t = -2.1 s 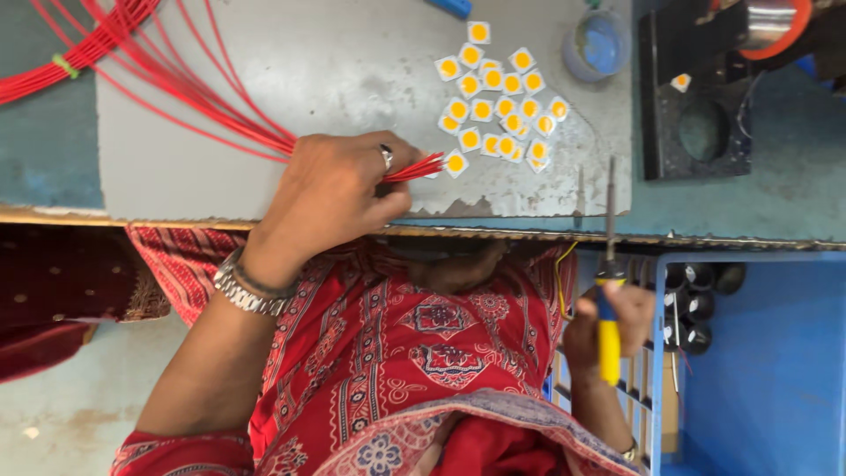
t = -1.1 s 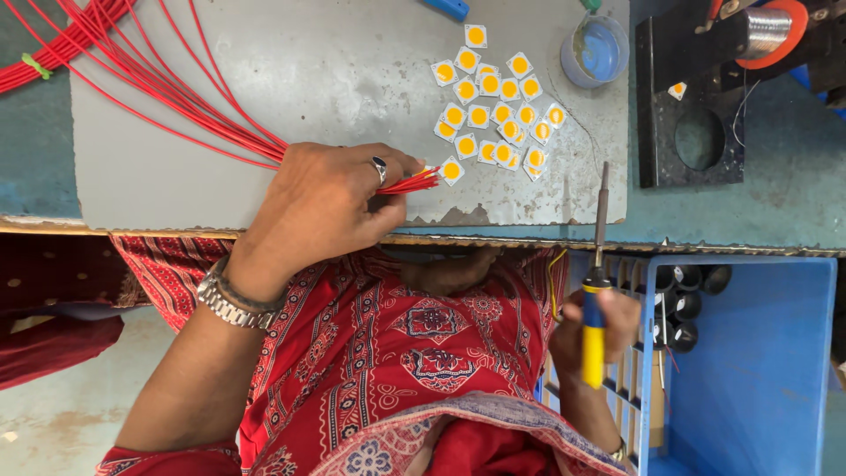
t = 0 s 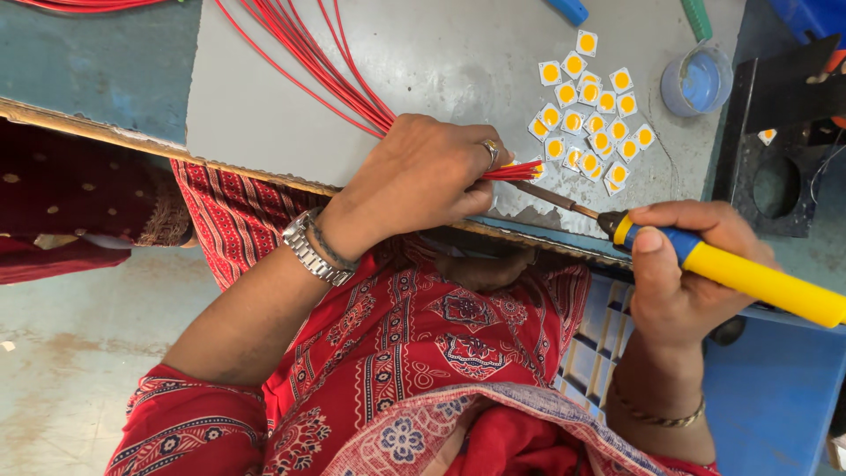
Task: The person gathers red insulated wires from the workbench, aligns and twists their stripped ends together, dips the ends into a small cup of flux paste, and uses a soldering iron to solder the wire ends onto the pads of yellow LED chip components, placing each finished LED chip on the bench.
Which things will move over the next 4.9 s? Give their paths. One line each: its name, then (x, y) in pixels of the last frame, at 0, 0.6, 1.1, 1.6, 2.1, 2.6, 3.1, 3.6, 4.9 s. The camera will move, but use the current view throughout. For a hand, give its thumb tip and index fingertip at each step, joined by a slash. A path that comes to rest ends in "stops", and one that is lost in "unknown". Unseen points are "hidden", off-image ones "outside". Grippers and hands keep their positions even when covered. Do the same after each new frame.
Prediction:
yellow and blue soldering iron: (661, 241) (693, 241) (698, 199) (595, 163) (579, 166) (577, 169) (593, 174) (713, 260) (640, 265)
bunch of loose red wires: (389, 126) (386, 125) (345, 106) (367, 118) (375, 128) (385, 126) (383, 124) (380, 119) (387, 115)
yellow LED chip: hidden (506, 164) (495, 67) stops
yellow LED chip: (537, 169) (537, 169) (537, 169) (537, 169) (513, 176) (507, 182) (510, 184) (508, 183) (514, 174)
left hand: (480, 184)/(484, 166) (480, 184)/(490, 162) (472, 125)/(470, 102) (476, 139)/(480, 117) (465, 186)/(473, 164) (478, 201)/(481, 178) (475, 211)/(488, 181) (473, 201)/(485, 180) (479, 191)/(501, 165)
right hand: (647, 222)/(649, 222) (691, 227)/(685, 228) (694, 229)/(713, 191) (548, 188)/(571, 165) (521, 188)/(558, 160) (508, 195)/(560, 165) (531, 199)/(580, 169) (728, 284)/(728, 242) (630, 252)/(633, 248)

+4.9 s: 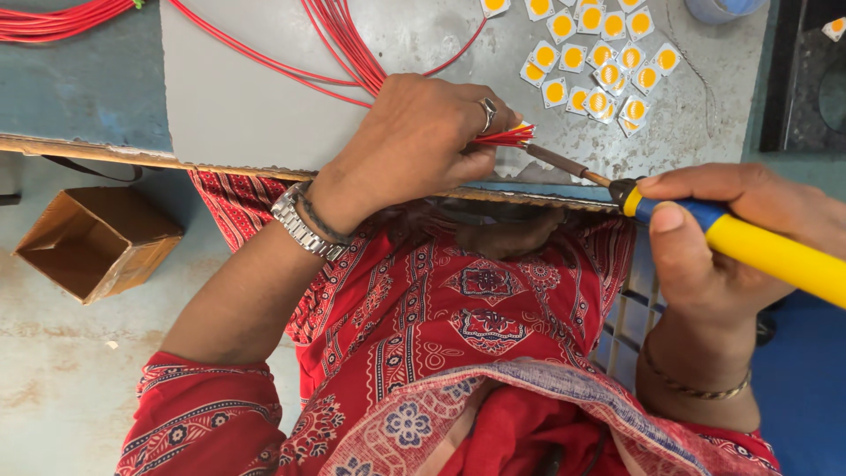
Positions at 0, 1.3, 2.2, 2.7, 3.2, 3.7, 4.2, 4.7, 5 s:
yellow and blue soldering iron: (671, 212) (833, 213) outside outside outside (745, 194) (721, 177) (743, 182) (782, 174)
bunch of loose red wires: (378, 86) (375, 89) (372, 93) (374, 93) (380, 99) (385, 105) (388, 101) (387, 106) (380, 103)
left hand: (486, 153)/(508, 121) (486, 158)/(499, 127) (476, 160)/(488, 135) (479, 160)/(494, 132) (483, 170)/(478, 149) (471, 168)/(475, 153) (478, 159)/(476, 146) stops
right hand: (657, 199)/(665, 193) outside/(836, 210) outside outside outside (777, 172)/(758, 175) (731, 153)/(712, 156) (763, 155)/(735, 161) (825, 153)/(797, 160)

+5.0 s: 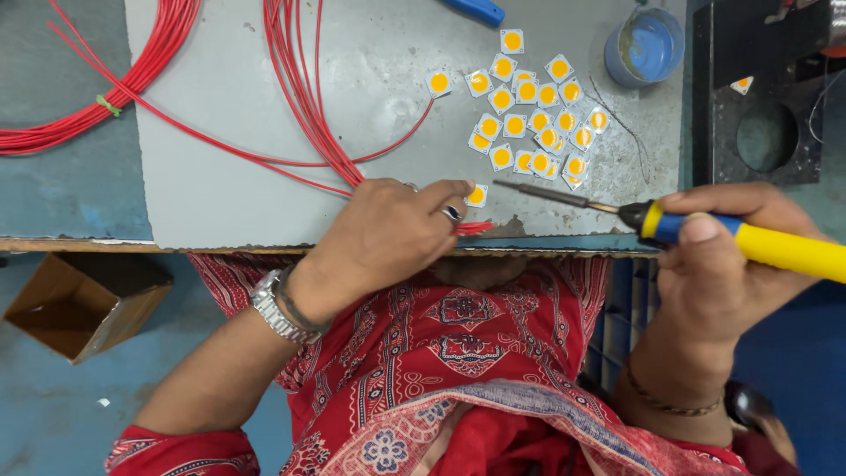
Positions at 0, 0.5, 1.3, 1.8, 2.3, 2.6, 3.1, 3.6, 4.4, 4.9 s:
yellow and blue soldering iron: (681, 227) (610, 150) (513, 136) (550, 140) (505, 139) (523, 144) (527, 148) (597, 178) (680, 208) (652, 213)
bunch of loose red wires: (354, 180) (289, 160) (316, 165) (327, 171) (327, 173) (322, 176) (345, 189) (354, 191) (362, 194) (359, 197)
yellow LED chip: (476, 196) (425, 117) (468, 121) stops
yellow LED chip: (489, 127) (489, 127) (465, 173) (464, 181) (464, 181) (464, 181) (471, 185) stops
yellow LED chip: (480, 141) (480, 141) (462, 188) (483, 175) (488, 187) (490, 195) (497, 191) stops
left hand: (444, 225)/(438, 214) (408, 157)/(402, 142) (423, 202)/(419, 182) (426, 220)/(426, 203) (425, 221)/(418, 202) (424, 226)/(422, 205) (445, 220)/(434, 209) (449, 219)/(438, 217) (456, 219)/(449, 214) (455, 222)/(443, 219)
right hand: (703, 215)/(693, 213) (575, 182)/(585, 156) (473, 195)/(485, 155) (497, 183)/(527, 151) (465, 190)/(476, 149) (476, 192)/(496, 159) (481, 196)/(501, 163) (562, 199)/(578, 174) (696, 196)/(687, 188) (645, 204)/(647, 195)

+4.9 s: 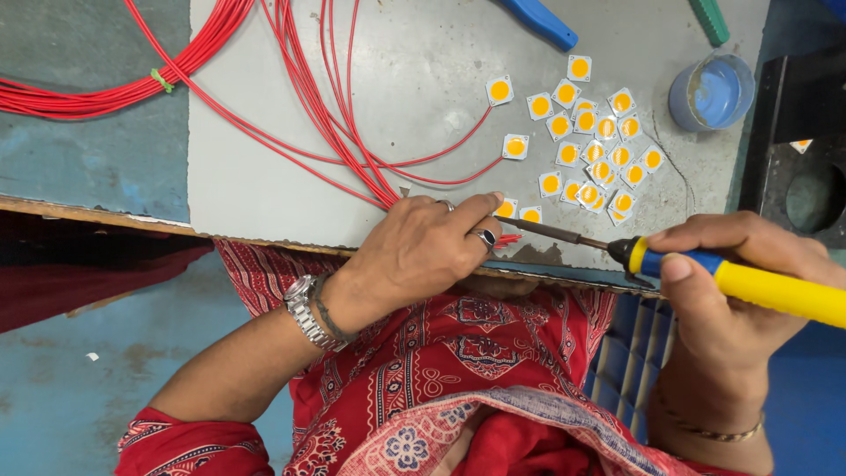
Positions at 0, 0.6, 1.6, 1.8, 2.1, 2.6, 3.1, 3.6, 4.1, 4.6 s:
yellow and blue soldering iron: (671, 262) (714, 267) (659, 263) (659, 267) (692, 276) (697, 216) (583, 205) (581, 207) (630, 222) (742, 300)
bunch of loose red wires: (391, 202) (384, 202) (385, 189) (386, 192) (386, 193) (363, 162) (389, 183) (395, 194) (399, 199) (403, 201)
yellow LED chip: (516, 147) (516, 147) (516, 147) (516, 147) (516, 147) (501, 119) (511, 121) stops
yellow LED chip: (505, 209) (502, 209) (499, 212) (500, 214) (499, 214) (492, 143) (520, 151) stops
yellow LED chip: (530, 217) (530, 217) (530, 217) (530, 217) (530, 217) (530, 217) (531, 226) (525, 232) (521, 231) (518, 230)
left hand: (480, 238)/(468, 234) (474, 248)/(467, 236) (463, 239)/(462, 228) (465, 242)/(462, 230) (463, 242)/(462, 230) (465, 198)/(475, 171) (474, 236)/(486, 217) (481, 257)/(480, 236) (483, 263)/(485, 237) (481, 251)/(483, 238)
right hand: (668, 254)/(668, 243) (727, 267)/(724, 262) (654, 256)/(655, 244) (645, 260)/(649, 251) (683, 266)/(687, 257) (677, 262)/(681, 226) (538, 230)/(552, 215) (525, 236)/(553, 217) (579, 244)/(610, 216) (779, 318)/(765, 285)

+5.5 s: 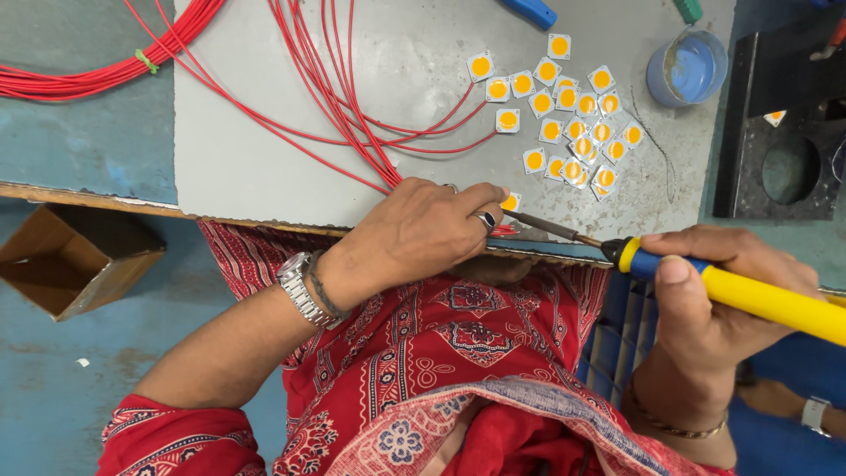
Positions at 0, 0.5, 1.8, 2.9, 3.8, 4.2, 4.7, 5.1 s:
yellow and blue soldering iron: (658, 264) (652, 278) (802, 257) outside outside outside outside (666, 183)
bunch of loose red wires: (394, 181) (394, 184) (389, 185) (389, 184) (371, 169) (368, 173) (370, 177) (375, 180)
yellow LED chip: (509, 201) (508, 204) (507, 206) (507, 207) (498, 116) stops
left hand: (475, 235)/(475, 221) (473, 237)/(470, 226) (474, 235)/(460, 231) (477, 244)/(470, 224) (474, 189)/(472, 175) (473, 186)/(475, 171) (472, 196)/(477, 173) (476, 211)/(472, 203)
right hand: (664, 259)/(662, 249) (656, 262)/(665, 264) outside/(816, 260) outside outside outside outside (655, 232)/(656, 212)

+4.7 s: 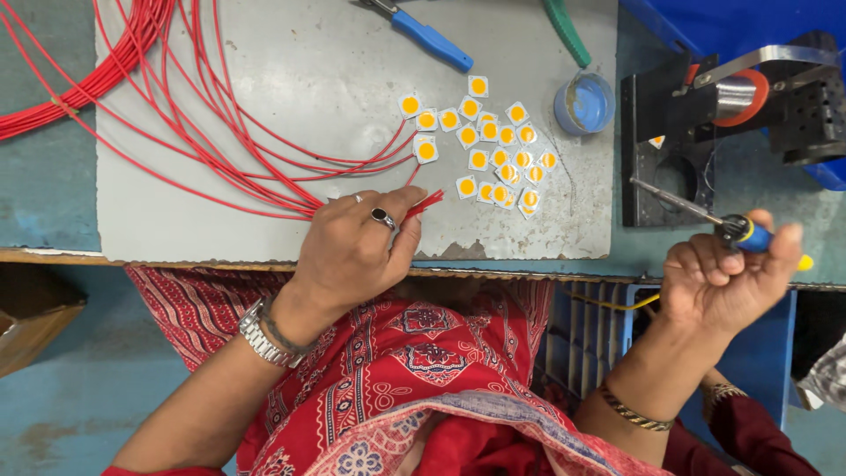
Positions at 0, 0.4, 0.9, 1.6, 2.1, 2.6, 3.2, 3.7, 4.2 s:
yellow and blue soldering iron: (753, 238) (576, 199) (518, 186) (499, 208) (584, 238) (671, 270) (601, 262) (589, 269) (614, 266)
bunch of loose red wires: (313, 208) (319, 211) (327, 211) (339, 220) (339, 219) (343, 218) (346, 222) (344, 222) (335, 222)
yellow LED chip: (467, 186) (467, 186) (467, 186) (453, 228) stops
left hand: (413, 220)/(416, 198) (418, 233)/(414, 227) (426, 254)/(419, 237) (428, 262)/(419, 251) (427, 255)/(423, 245) (426, 252)/(424, 244) (431, 253)/(420, 246) stops
right hand: (793, 237)/(754, 236) (572, 242)/(570, 224) (485, 213)/(493, 187) (464, 236)/(477, 211) (562, 254)/(583, 223) (695, 281)/(683, 253) (607, 255)/(611, 247) (580, 265)/(586, 249) (617, 264)/(618, 257)

